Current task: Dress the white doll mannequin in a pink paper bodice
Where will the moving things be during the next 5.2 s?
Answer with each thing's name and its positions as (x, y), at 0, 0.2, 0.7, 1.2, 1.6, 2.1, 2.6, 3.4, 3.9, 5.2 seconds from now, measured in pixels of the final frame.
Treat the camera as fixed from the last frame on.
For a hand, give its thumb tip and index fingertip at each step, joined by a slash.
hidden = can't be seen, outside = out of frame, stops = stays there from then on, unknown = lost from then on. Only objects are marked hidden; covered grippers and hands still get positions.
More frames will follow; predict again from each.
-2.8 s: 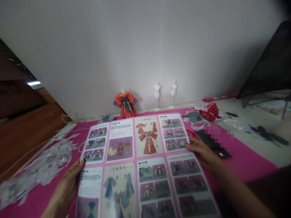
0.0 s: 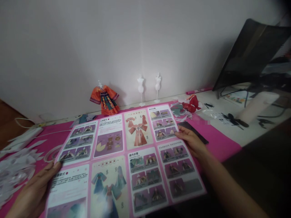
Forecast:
pink fold-out instruction sheet: (126, 153) (126, 154) (129, 153) (133, 152) (137, 154) (147, 156) (123, 174) (137, 164) (133, 161) (124, 153)
right hand: (175, 134)/(173, 129) (174, 134)/(173, 129) (176, 134)/(174, 129) (178, 132)/(178, 128) (178, 130)/(177, 128) (178, 125)/(179, 122) (142, 180)/(130, 181) (154, 150)/(155, 143) (156, 146)/(153, 141) (121, 203)/(112, 178)

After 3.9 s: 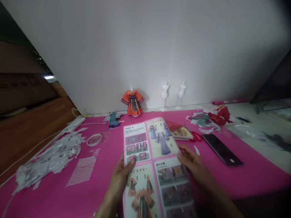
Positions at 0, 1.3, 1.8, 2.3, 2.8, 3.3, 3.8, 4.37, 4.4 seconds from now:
pink fold-out instruction sheet: (153, 162) (146, 152) (143, 161) (153, 158) (151, 155) (158, 154) (166, 153) (161, 151) (161, 151)
left hand: (137, 159)/(134, 149) (132, 160)/(140, 155) (127, 157)/(136, 153) (121, 156)/(127, 154) (120, 152)/(125, 149) (127, 149)/(131, 147) (133, 146)/(137, 146) (127, 146)/(134, 144) (127, 146)/(133, 144)
right hand: (178, 153)/(174, 147) (142, 195)/(137, 171) (164, 171)/(162, 151) (197, 166)/(192, 167) (195, 165)/(191, 166) (201, 166)/(198, 166) (209, 166)/(207, 164) (206, 162)/(203, 160) (206, 162)/(203, 160)

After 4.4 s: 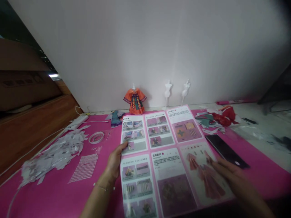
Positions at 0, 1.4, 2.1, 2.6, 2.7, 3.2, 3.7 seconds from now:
pink fold-out instruction sheet: (163, 150) (160, 150) (159, 151) (162, 149) (162, 149) (162, 151) (139, 143)
left hand: (129, 144)/(135, 143) (126, 145)/(132, 142) (126, 145)/(132, 143) (129, 143)/(134, 142) (129, 143)/(135, 143) (139, 143)/(133, 133) (124, 148)/(123, 142)
right hand: (210, 163)/(207, 160) (206, 161)/(202, 161) (203, 166)/(199, 165) (209, 166)/(204, 164) (209, 165)/(205, 163) (202, 156)/(199, 155) (168, 160)/(162, 152)

